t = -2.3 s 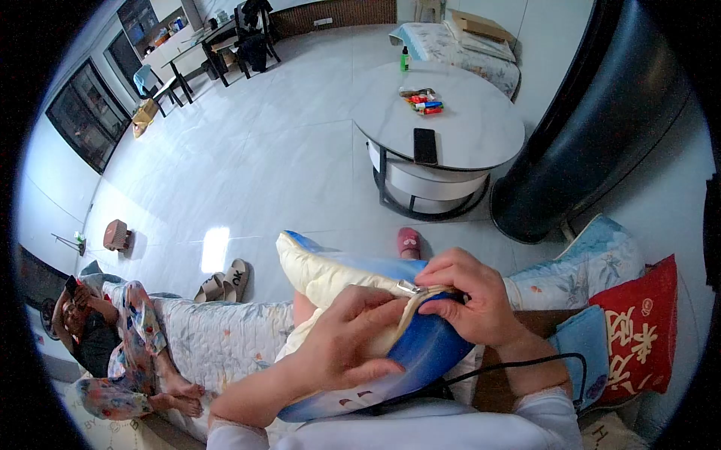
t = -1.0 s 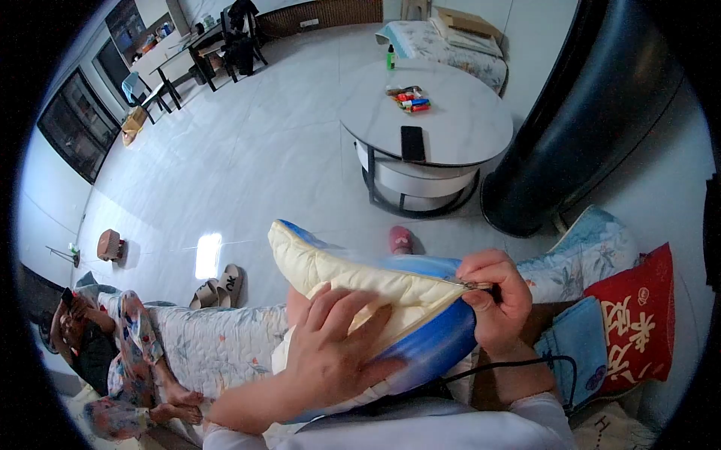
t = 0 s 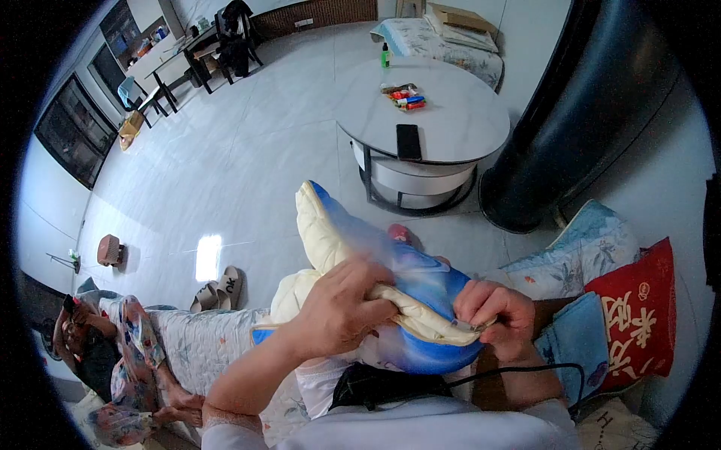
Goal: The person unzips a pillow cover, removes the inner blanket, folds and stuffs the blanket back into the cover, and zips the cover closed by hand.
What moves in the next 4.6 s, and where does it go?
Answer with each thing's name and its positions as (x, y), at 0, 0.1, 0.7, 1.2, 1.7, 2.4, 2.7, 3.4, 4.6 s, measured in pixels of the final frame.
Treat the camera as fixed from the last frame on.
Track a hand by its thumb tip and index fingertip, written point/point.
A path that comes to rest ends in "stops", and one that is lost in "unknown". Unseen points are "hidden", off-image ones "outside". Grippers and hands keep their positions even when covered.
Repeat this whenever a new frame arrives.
blue printed zip pillow with cream blanket lining: (377, 290) (381, 290) (299, 307) (292, 316) (285, 317) (268, 314) (279, 310) (273, 314) (261, 329)
left hand: (385, 321)/(385, 310) (383, 321)/(381, 310) (338, 316)/(338, 305) (312, 313)/(295, 300) (307, 308)/(299, 304) (299, 316)/(284, 315) (327, 318)/(318, 316) (319, 333)/(310, 330) (302, 314)/(315, 268)
right hand: (481, 343)/(472, 326) (486, 337)/(479, 318) (375, 297)/(380, 291) (341, 323)/(335, 326) (313, 337)/(322, 353) (298, 339)/(301, 349) (343, 309)/(347, 318) (327, 327)/(331, 334) (302, 343)/(313, 340)

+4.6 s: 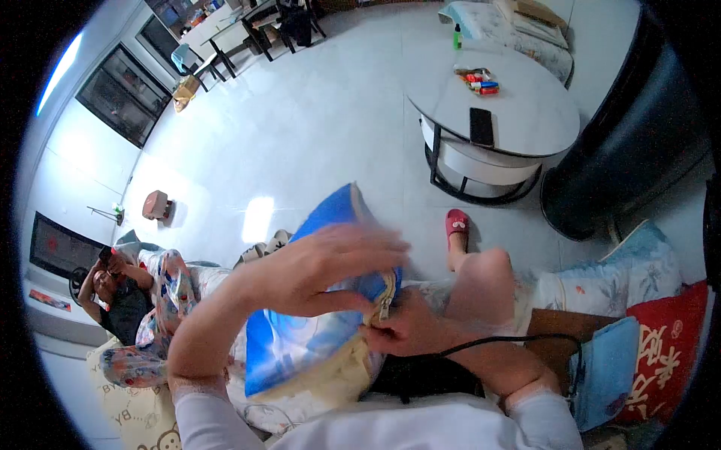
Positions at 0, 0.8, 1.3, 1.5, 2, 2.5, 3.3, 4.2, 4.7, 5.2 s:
blue printed zip pillow with cream blanket lining: (320, 304) (401, 253) (418, 255) (425, 258) (427, 259) (438, 212) (432, 265) (424, 264) stops
left hand: (370, 293)/(394, 245) (374, 304)/(387, 274) (408, 287)/(411, 262) (414, 279)/(414, 258) (421, 268)/(424, 263) (246, 151)/(292, 139) (415, 319)/(412, 282) (391, 322)/(375, 303) (405, 324)/(388, 303) (421, 319)/(405, 303)
right hand: (360, 322)/(372, 321) (412, 306)/(427, 294) (397, 287)/(423, 269) (416, 275)/(438, 270) (434, 293)/(448, 309) (406, 183)/(452, 192) (447, 304)/(440, 307) (432, 317)/(440, 291) (409, 315)/(421, 309) (453, 298)/(461, 297)

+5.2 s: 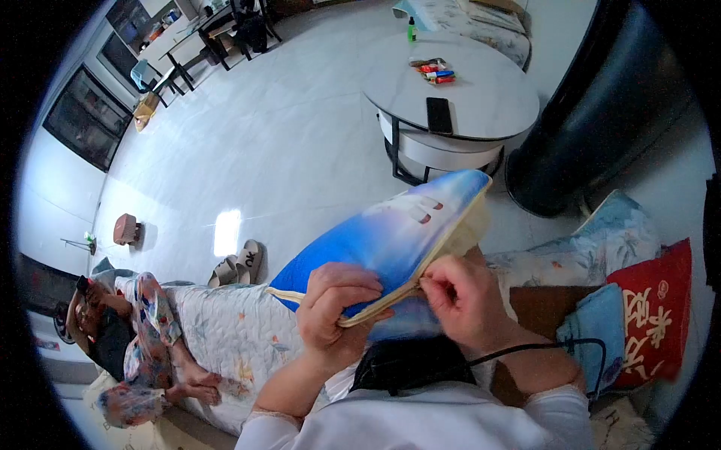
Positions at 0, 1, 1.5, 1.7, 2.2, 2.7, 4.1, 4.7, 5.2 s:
blue printed zip pillow with cream blanket lining: (389, 253) (365, 271) (342, 277) (318, 286) (320, 309) (316, 309) (309, 293) stops
left hand: (394, 310)/(374, 294) (393, 332)/(369, 283) (359, 310)/(321, 257) (298, 287)/(296, 279) (338, 274)/(320, 272) (357, 293)/(331, 294) (373, 324)/(337, 324) stops
right hand: (423, 285)/(431, 282) (436, 267)/(445, 264) (427, 272)/(411, 261) (404, 290)/(389, 273) (400, 327)/(382, 321) (346, 287)/(348, 281) (357, 329)/(347, 316) (357, 329)/(355, 312) (357, 331)/(360, 317)

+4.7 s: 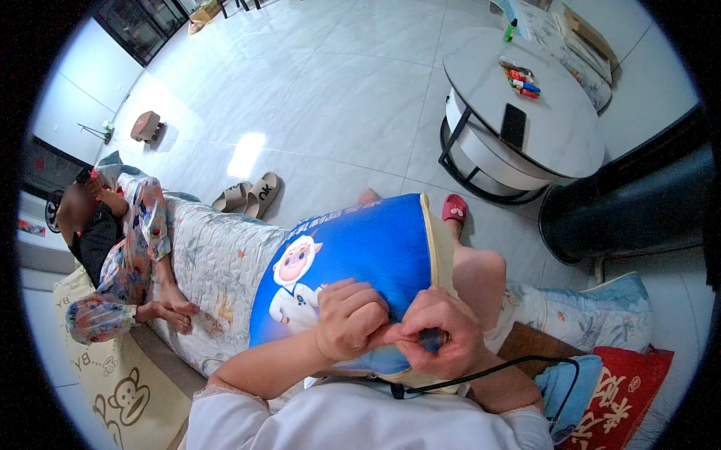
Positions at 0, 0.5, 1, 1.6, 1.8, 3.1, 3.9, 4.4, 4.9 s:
blue printed zip pillow with cream blanket lining: (355, 281) (355, 283) (352, 284) (371, 271) (369, 262) (328, 259) stops
left hand: (409, 335)/(373, 322) (410, 338)/(372, 325) (389, 322)/(380, 291) (347, 331)/(351, 289) (334, 313)/(338, 270) (327, 321)/(313, 313) (316, 320)/(307, 314) (323, 321)/(320, 315) (288, 313)/(285, 310)
right hand: (393, 340)/(405, 327) (393, 343)/(409, 335) (413, 292)/(417, 286) (486, 260)/(481, 257) (476, 316)/(476, 287) (375, 335)/(358, 313) (363, 325)/(344, 309) (344, 319)/(346, 310) (363, 341)/(345, 330)

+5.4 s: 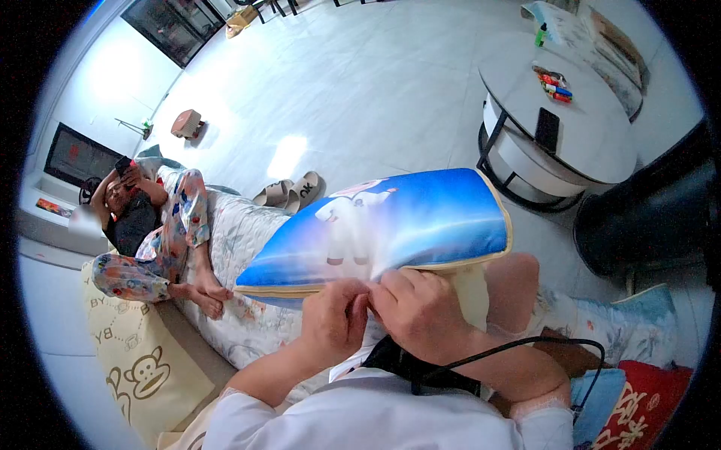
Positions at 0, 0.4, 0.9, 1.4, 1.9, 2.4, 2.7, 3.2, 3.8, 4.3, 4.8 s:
blue printed zip pillow with cream blanket lining: (377, 238) (391, 235) (409, 231) (425, 232) (422, 233) (394, 234) (369, 285) (362, 275) (356, 272) (402, 217) (391, 255)
left hand: (364, 294)/(356, 288) (380, 300)/(385, 277) (405, 273)/(396, 257) (420, 269)/(421, 253) (389, 252)/(369, 225) (325, 282)/(294, 272) (331, 227)/(337, 202) (412, 256)/(407, 211) (289, 240)/(292, 242) (384, 208)/(390, 185) (394, 232)/(394, 207)
right hand: (379, 308)/(380, 293) (402, 296)/(404, 290) (433, 274)/(442, 271) (442, 265)/(452, 263) (587, 239)/(582, 243) (429, 294)/(435, 249) (384, 364)/(370, 342) (386, 300)/(381, 282) (408, 275)/(405, 265) (495, 216)/(508, 173) (494, 221)/(498, 181)

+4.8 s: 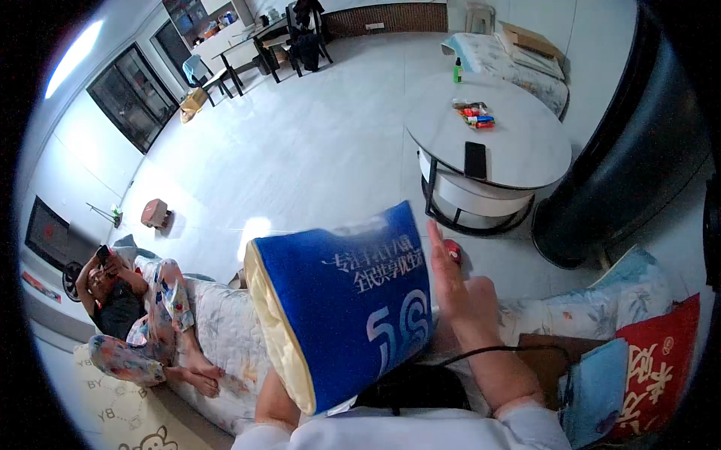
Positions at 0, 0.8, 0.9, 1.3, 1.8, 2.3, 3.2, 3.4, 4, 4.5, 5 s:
blue printed zip pillow with cream blanket lining: (344, 306) (414, 269) (395, 265) (360, 272) (357, 268) (354, 270) (359, 283) (363, 279) (369, 282) (372, 279) (376, 274)
left hand: (344, 288)/(343, 268) (479, 353)/(496, 306) (472, 354)/(492, 310) (376, 300)/(374, 272) (370, 332)/(373, 305) (363, 324)/(360, 311) (376, 358)/(376, 338) (333, 319)/(307, 289) (325, 316)/(321, 311) (320, 305)/(304, 285) (311, 312)/(306, 300)
right hand: (413, 258)/(415, 226) (463, 264)/(463, 245) (446, 277)/(447, 253) (404, 268)/(400, 259) (410, 320)/(409, 278) (415, 318)/(397, 296) (408, 302)/(423, 274) (409, 301)/(425, 277) (419, 296)/(422, 295) (427, 288)/(424, 293) (424, 300)/(430, 288)

